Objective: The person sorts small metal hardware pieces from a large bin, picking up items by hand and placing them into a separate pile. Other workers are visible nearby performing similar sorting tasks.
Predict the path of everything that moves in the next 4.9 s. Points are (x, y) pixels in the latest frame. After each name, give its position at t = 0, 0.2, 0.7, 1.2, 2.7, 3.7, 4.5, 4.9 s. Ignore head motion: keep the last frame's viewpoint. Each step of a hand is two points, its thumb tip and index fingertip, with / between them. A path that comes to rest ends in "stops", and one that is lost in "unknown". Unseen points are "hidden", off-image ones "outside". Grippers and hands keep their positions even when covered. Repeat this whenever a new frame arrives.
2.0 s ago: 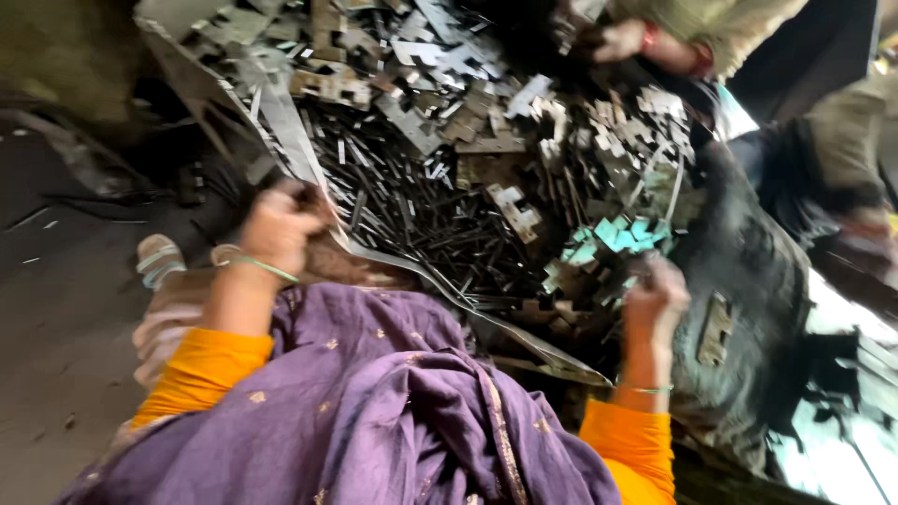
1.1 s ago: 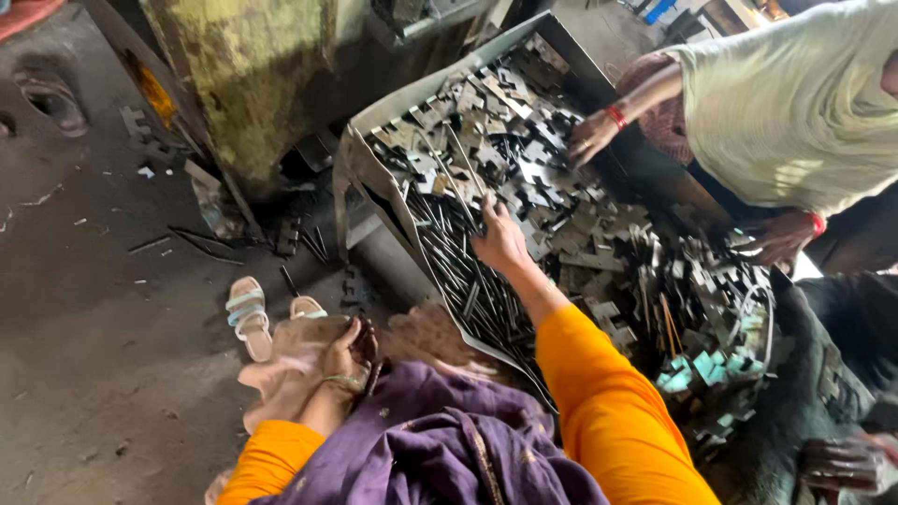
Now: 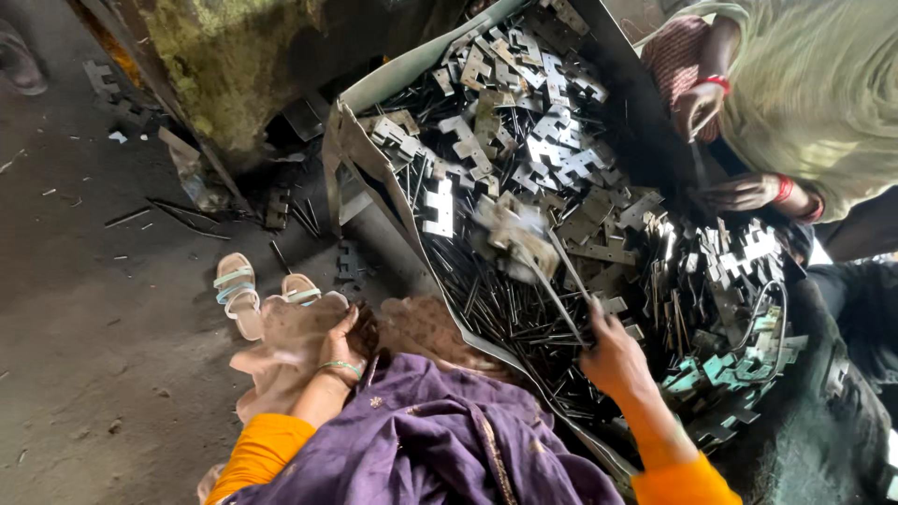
U-shaped metal rake: (561, 281) (604, 230) (423, 152) (538, 290) (598, 306) (515, 153) (580, 322) (584, 285)
left hand: (351, 310)/(359, 305) (353, 313)/(363, 308) (341, 308)/(356, 299) (337, 308)/(350, 300) (524, 280)/(512, 221) (499, 267)/(491, 227) (522, 278)/(510, 230) (507, 282)/(499, 248)
right hand: (591, 350)/(600, 289) (583, 321)/(604, 295) (457, 194)/(452, 151) (572, 337)/(563, 290) (596, 380)/(625, 338) (522, 219)/(542, 176) (582, 398)/(597, 352) (585, 357)/(607, 314)

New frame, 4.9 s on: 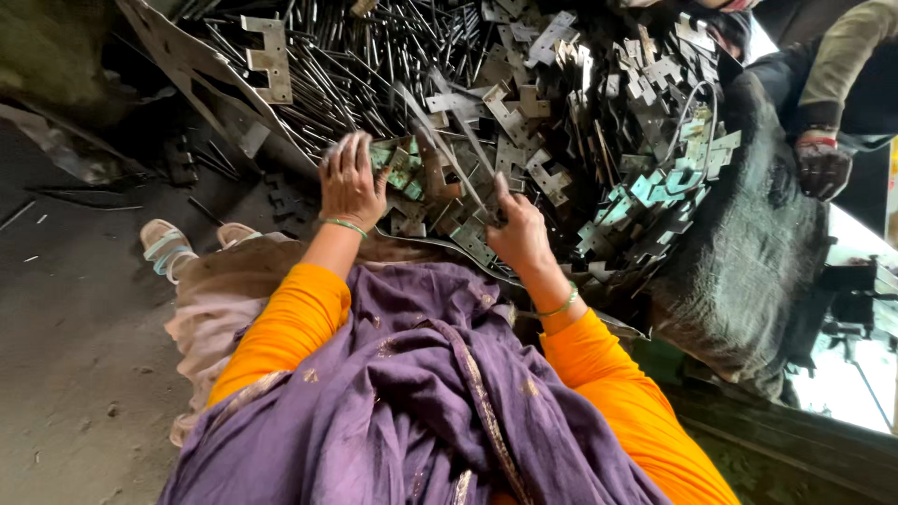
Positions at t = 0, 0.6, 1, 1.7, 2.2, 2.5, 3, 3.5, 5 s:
U-shaped metal rake: (449, 140) (330, 35) (272, 111) stops
notched metal hinge plate: hidden hidden hidden (507, 165) (539, 189) (524, 227) (533, 228) (532, 243) (572, 213)
left hand: (389, 165)/(365, 128) (397, 178)/(374, 151) (390, 176)/(381, 156) (334, 78)/(312, 56) (399, 195)/(411, 171) (403, 207)/(411, 179) (433, 227)/(427, 197) (441, 200)/(450, 189) (451, 271)/(449, 202)
right hand: (492, 219)/(500, 166) (365, 128)/(384, 75) (404, 179)/(409, 118) (501, 182)/(520, 168) (552, 203)/(556, 192) (545, 248)/(549, 228) (557, 221)/(565, 204) (535, 234)/(532, 215) (589, 235)/(594, 212)

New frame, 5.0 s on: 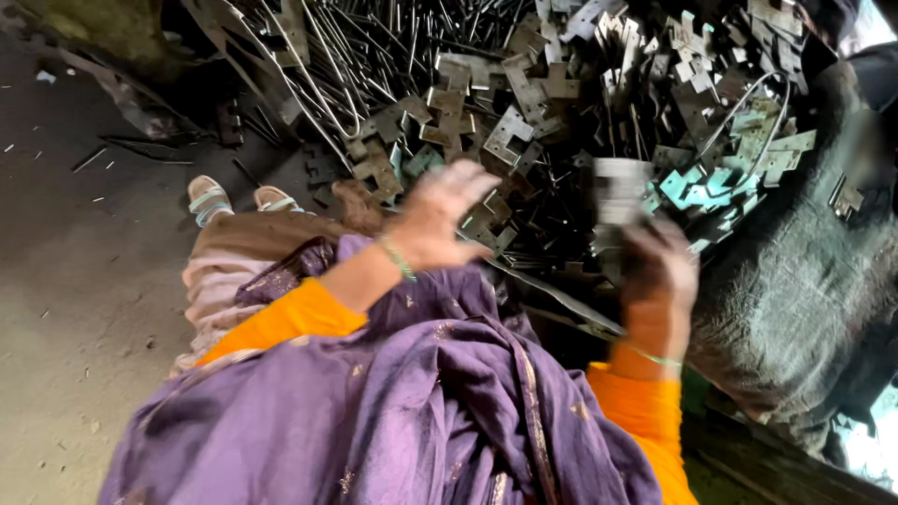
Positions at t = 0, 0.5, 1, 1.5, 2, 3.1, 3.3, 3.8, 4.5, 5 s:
notched metal hinge plate: (617, 203) (776, 260) (792, 284) (792, 284) (792, 284) (792, 284) (792, 284) (792, 284) hidden hidden
notched metal hinge plate: hidden hidden (638, 232) (662, 255) (668, 232) (556, 216) (693, 256) (828, 319) stops
notched metal hinge plate: hidden (410, 129) (482, 84) (569, 196) (554, 167) hidden hidden hidden hidden hidden
notched metal hinge plate: hidden hidden hidden hidden hidden hidden hidden (419, 108) (513, 158) (556, 224)
left hand: (481, 250)/(487, 178) (417, 167)/(418, 169) (491, 142)/(507, 85) (554, 192)/(563, 189) (540, 163)/(552, 166) (546, 237)/(539, 225) (490, 193)/(480, 145) (426, 112)/(417, 103) (500, 156)/(502, 135) (566, 226)/(568, 224)
right hand: (633, 230)/(641, 207) (741, 269)/(748, 248) (607, 230)/(644, 209) (694, 249)/(697, 242) (646, 283)/(651, 247) (555, 260)/(565, 219) (667, 266)/(676, 243) (815, 326)/(835, 315) (610, 238)/(647, 224) (680, 253)/(679, 243)

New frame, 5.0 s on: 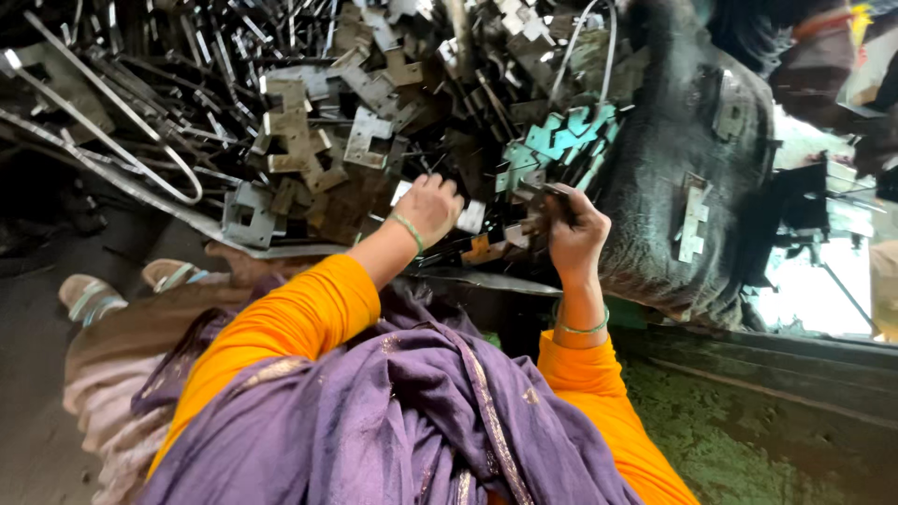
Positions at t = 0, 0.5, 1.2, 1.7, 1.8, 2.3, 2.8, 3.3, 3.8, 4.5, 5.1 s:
notched metal hinge plate: (544, 196) (545, 212) (434, 241) (683, 182) (662, 192) (662, 192) (662, 192) (662, 192) (662, 192) hidden hidden
notched metal hinge plate: (442, 208) (342, 155) hidden hidden hidden hidden hidden hidden hidden hidden hidden
notched metal hinge plate: hidden hidden hidden (527, 207) (527, 207) (515, 216) (577, 192) (549, 184) (533, 201) (452, 223) (653, 185)
notched metal hinge plate: hidden hidden hidden hidden (284, 133) (315, 121) (393, 148) (395, 133) (382, 126) (379, 227) hidden
left hand: (451, 206)/(453, 203) (367, 153)/(372, 137) (438, 241)/(420, 188) (287, 171)/(293, 155) (284, 154)/(287, 149) (315, 89)/(325, 75) (402, 151)/(401, 146) (409, 137)/(407, 131) (405, 124)/(402, 125) (384, 204)/(403, 197) (308, 225)/(303, 207)
right hand: (551, 199)/(547, 190) (536, 223)/(540, 189) (501, 225)/(492, 197) (671, 205)/(689, 172) (637, 204)/(651, 174) (529, 204)/(528, 193) (579, 229)/(594, 212) (551, 215)/(563, 188) (541, 223)/(552, 193) (454, 254)/(457, 208) (647, 217)/(667, 190)

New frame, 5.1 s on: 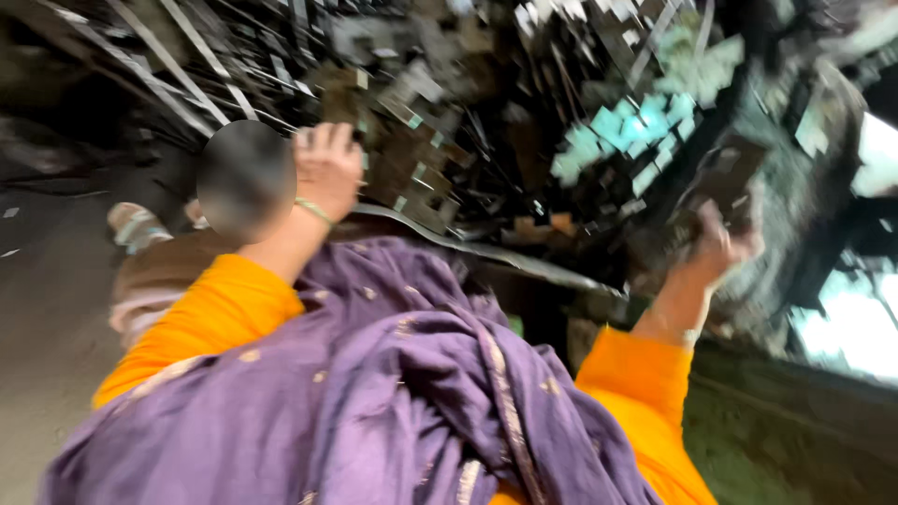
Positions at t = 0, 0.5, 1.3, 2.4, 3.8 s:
notched metal hinge plate: (718, 182) (730, 208) (730, 208) hidden hidden
notched metal hinge plate: hidden (536, 236) (550, 232) (462, 225) (729, 210)
notched metal hinge plate: hidden hidden (459, 185) (432, 188) hidden
left hand: (354, 172)/(352, 152) (396, 156)/(399, 145) (479, 192)/(476, 187) (446, 166)/(469, 169) (311, 140)/(324, 145)
right hand: (705, 216)/(732, 190) (610, 222)/(609, 205) (538, 237)/(538, 222) (474, 243)/(475, 214) (569, 196)/(561, 162)

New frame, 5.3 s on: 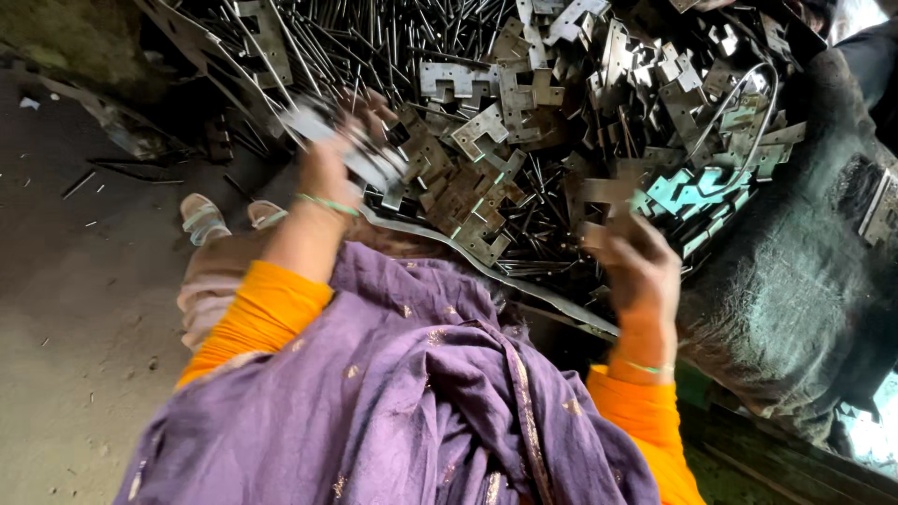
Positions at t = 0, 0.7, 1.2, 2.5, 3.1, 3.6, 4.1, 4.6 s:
notched metal hinge plate: (610, 208) (648, 223) (780, 274) hidden hidden hidden hidden hidden
notched metal hinge plate: hidden hidden hidden (629, 247) (491, 195) (766, 263) (785, 285) (785, 285)
notched metal hinge plate: hidden hidden (393, 179) (351, 149) (452, 216) hidden hidden hidden
notched metal hinge plate: hidden hidden hidden hidden hidden hidden (406, 118) (439, 153)
left hand: (347, 117)/(361, 103) (401, 186)/(384, 164) (396, 170)/(374, 154) (369, 147)/(367, 146) (439, 178)/(467, 172) (445, 139)/(417, 99) (418, 137)/(393, 102) (428, 131)/(430, 120)
right hand: (616, 242)/(622, 210) (637, 244)/(653, 213) (738, 257)/(774, 231) (669, 249)/(684, 242) (506, 234)/(504, 201) (733, 263)/(755, 240) (729, 247)/(758, 226) (607, 201)/(634, 180)

